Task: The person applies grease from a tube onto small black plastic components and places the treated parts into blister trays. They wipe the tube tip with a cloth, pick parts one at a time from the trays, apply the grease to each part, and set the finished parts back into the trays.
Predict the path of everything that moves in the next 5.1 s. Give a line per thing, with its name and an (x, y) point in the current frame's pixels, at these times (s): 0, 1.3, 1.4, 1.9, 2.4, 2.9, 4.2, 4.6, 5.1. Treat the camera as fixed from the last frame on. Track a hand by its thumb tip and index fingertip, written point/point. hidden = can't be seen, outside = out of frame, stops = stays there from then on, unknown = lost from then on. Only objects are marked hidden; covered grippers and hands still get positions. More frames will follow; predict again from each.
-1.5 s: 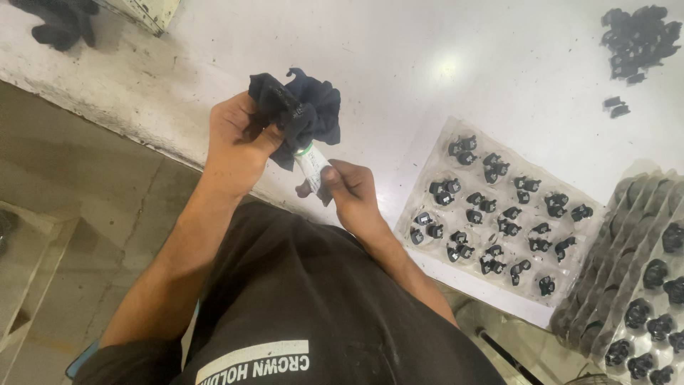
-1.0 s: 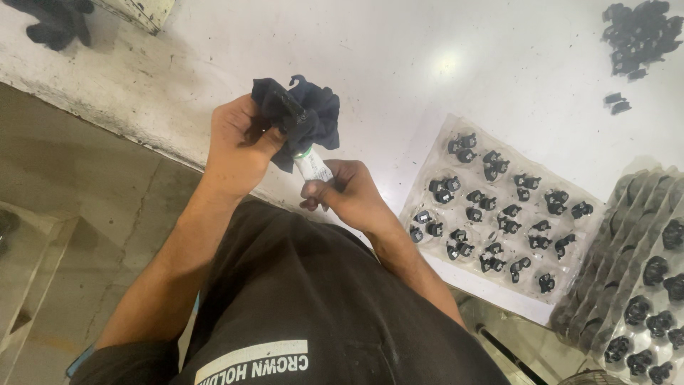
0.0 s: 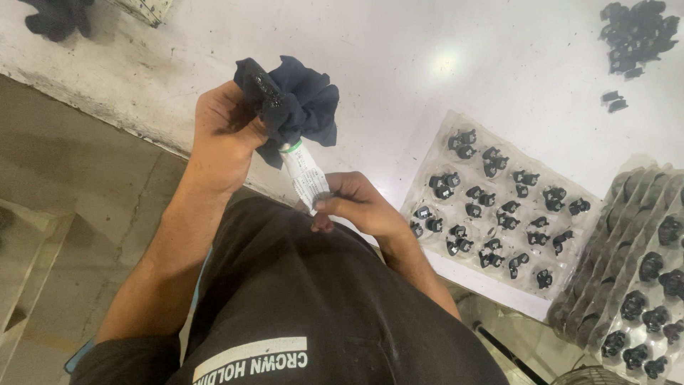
dark blue cloth: (291, 104) (276, 119) (282, 122) (301, 128) (323, 143) (318, 128) (179, 68) (46, 13) outside
white and blue grease tube: (305, 174) (301, 193) (302, 200) (309, 203) (322, 197) (328, 199) (241, 111) (175, 52) (185, 30)
left hand: (279, 114)/(281, 95) (262, 136)/(262, 121) (267, 137)/(269, 116) (283, 153)/(287, 132) (308, 160)/(307, 147) (304, 142)/(302, 128) (191, 96)/(181, 82) (52, 29)/(46, 13) outside
right hand: (318, 205)/(305, 205) (310, 245)/(330, 186) (310, 249)/(327, 215) (318, 237)/(315, 231) (321, 219)/(333, 216) (328, 231)/(342, 224) (249, 121)/(253, 105) (185, 50)/(187, 48) (195, 31)/(193, 30)

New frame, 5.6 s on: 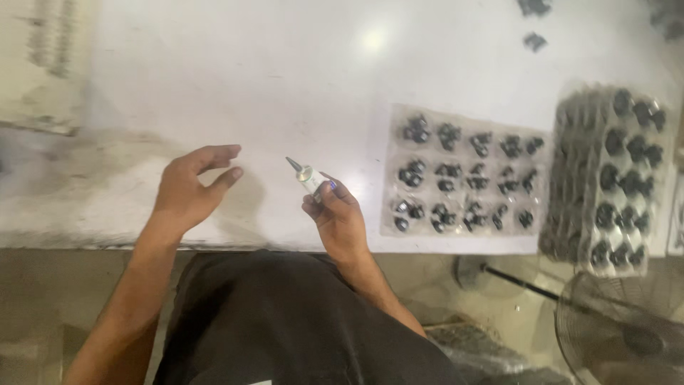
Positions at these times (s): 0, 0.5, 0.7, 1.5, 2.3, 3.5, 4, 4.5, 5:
white and blue grease tube: (313, 181) (473, 240) (494, 239) (603, 236) (643, 233) outside outside outside outside
small black plastic component: (502, 210) (502, 210) (502, 210) (502, 210) (556, 220) (637, 242) (642, 247) (642, 247) (657, 255)
left hand: (239, 171)/(238, 151) (416, 220)/(413, 202) (437, 216)/(436, 199) (549, 228)/(534, 216) (603, 228)/(602, 216) outside outside (681, 260)/(683, 241) outside/(682, 247)
right hand: (330, 186)/(319, 176) (485, 247)/(476, 235) (506, 247)/(496, 237) (614, 243)/(607, 235) (650, 239)/(648, 232) outside outside outside outside

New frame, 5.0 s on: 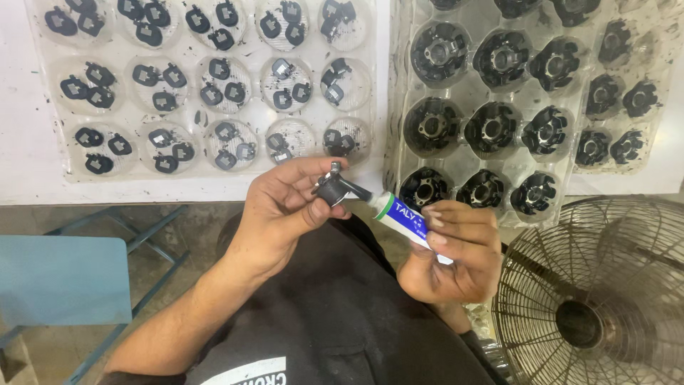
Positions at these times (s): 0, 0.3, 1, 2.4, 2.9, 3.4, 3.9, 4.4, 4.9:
white and blue grease tube: (405, 220) (404, 211) (408, 185) (411, 142) (408, 170) (395, 193) (389, 191) (387, 187) (396, 175)
small black plastic component: (331, 187) (334, 184) (312, 157) (302, 143) stops
small black plastic component: (276, 141) (276, 141) (276, 141) (284, 131) (309, 130) (310, 146) (315, 149) (312, 144) (324, 146)
left hand: (325, 205)/(337, 165) (327, 201)/(339, 164) (306, 175)/(311, 137) (279, 139)/(285, 132) (310, 144)/(301, 110) (304, 156)/(300, 112) (316, 165)/(312, 114) (315, 160)/(307, 109) (320, 162)/(324, 119)
right hand: (417, 228)/(440, 233) (415, 214)/(436, 224) (418, 192)/(439, 193) (433, 148)/(429, 123) (420, 183)/(442, 171) (404, 200)/(430, 208) (395, 196)/(415, 203) (394, 190)/(415, 198) (402, 176)/(426, 187)

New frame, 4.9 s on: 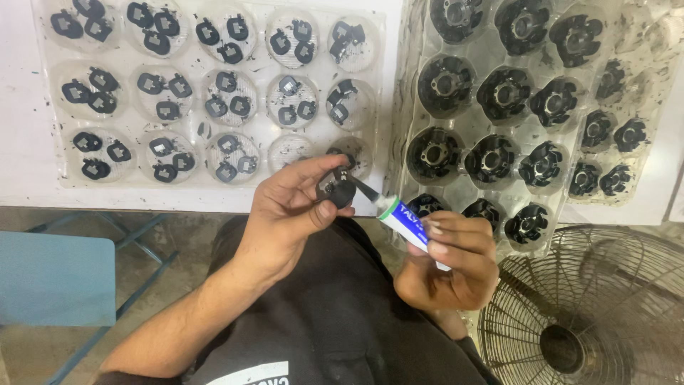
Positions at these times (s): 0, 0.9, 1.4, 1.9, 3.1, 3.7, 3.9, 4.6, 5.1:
white and blue grease tube: (407, 226) (408, 226) (434, 213) (444, 201) (393, 245) (381, 246) (382, 247) (401, 241) (392, 231)
small black plastic component: (337, 187) (341, 195) (283, 151) (286, 146) stops
small black plastic component: (291, 174) (291, 174) (291, 174) (291, 174) (302, 194) (310, 199) (312, 199) (329, 204) (333, 201)
left hand: (333, 207)/(339, 161) (326, 207)/(357, 180) (284, 160)/(284, 141) (293, 166)/(281, 159) (305, 208)/(300, 171) (316, 219)/(312, 174) (316, 219)/(313, 173) (325, 220)/(333, 180) (323, 214)/(342, 183)
right hand: (413, 226)/(436, 241) (416, 233)/(438, 242) (446, 226)/(469, 226) (461, 213)/(477, 207) (398, 248)/(424, 256) (387, 244)/(408, 257) (389, 246)/(411, 259) (406, 246)/(428, 254) (397, 233)/(419, 245)

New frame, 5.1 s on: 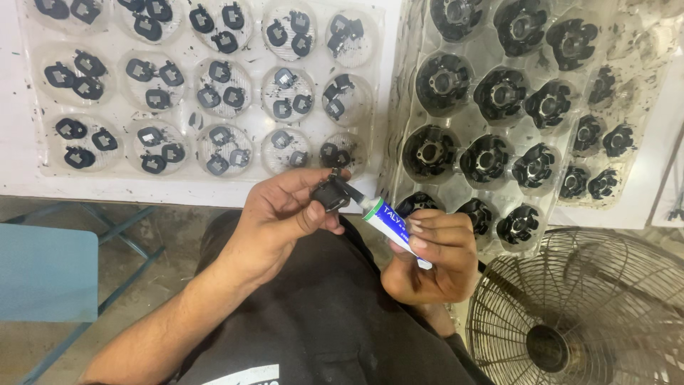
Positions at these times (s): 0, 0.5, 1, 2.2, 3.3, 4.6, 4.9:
white and blue grease tube: (391, 226) (393, 213) (423, 189) (451, 183) (403, 237) (431, 239) (415, 233)
small black plastic component: (331, 194) (319, 183) (274, 164) hidden hidden (282, 164) (282, 164)
small black plastic component: (342, 157) (342, 157) (342, 157) (343, 142) (327, 184) (353, 198) (357, 202)
left hand: (320, 206)/(340, 175) (303, 195)/(323, 168) (284, 172)/(264, 159) (351, 154)/(362, 124) (327, 205)/(331, 154) (348, 218)/(361, 175) (350, 220)/(364, 183)
right hand: (396, 228)/(419, 240) (402, 220)/(423, 224) (433, 200)/(455, 197) (467, 193)/(471, 171) (415, 239)/(434, 252) (444, 248)/(466, 258) (422, 239)/(447, 249)

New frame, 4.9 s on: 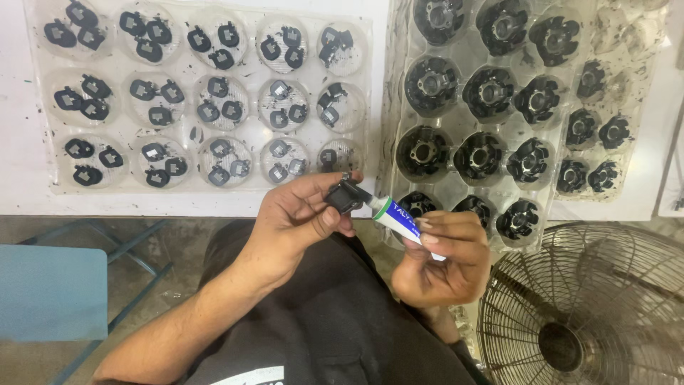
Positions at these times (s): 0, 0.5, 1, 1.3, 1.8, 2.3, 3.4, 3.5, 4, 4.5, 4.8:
white and blue grease tube: (401, 221) (403, 219) (483, 210) (498, 221) (567, 232) (520, 201) (404, 219) (403, 219) (400, 220) (401, 213) (429, 209)
small black plastic component: (344, 196) (338, 192) (316, 151) (356, 164) (363, 162) (363, 162) hidden hidden hidden hidden hidden
small black plastic component: (328, 156) (328, 156) (328, 156) (334, 154) (343, 151) (348, 146) (335, 163) (334, 162) (337, 166) (347, 167) (356, 175)
left hand: (338, 213)/(352, 178) (324, 201)/(350, 179) (318, 162)/(311, 139) (351, 173)/(352, 161) (339, 166)/(349, 152) (345, 158)/(351, 137) (331, 179)/(338, 132) (330, 181)/(338, 133) (336, 185)/(340, 137) (349, 184)/(351, 140) (350, 188)/(363, 157)
right hand: (408, 227)/(433, 236) (408, 226)/(433, 234) (499, 225)/(516, 231) (516, 235)/(531, 239) (580, 246)/(588, 240) (533, 216)/(547, 205) (409, 220)/(433, 232) (408, 221)/(432, 233) (409, 221)/(428, 232) (407, 214)/(430, 227) (434, 220)/(462, 227)

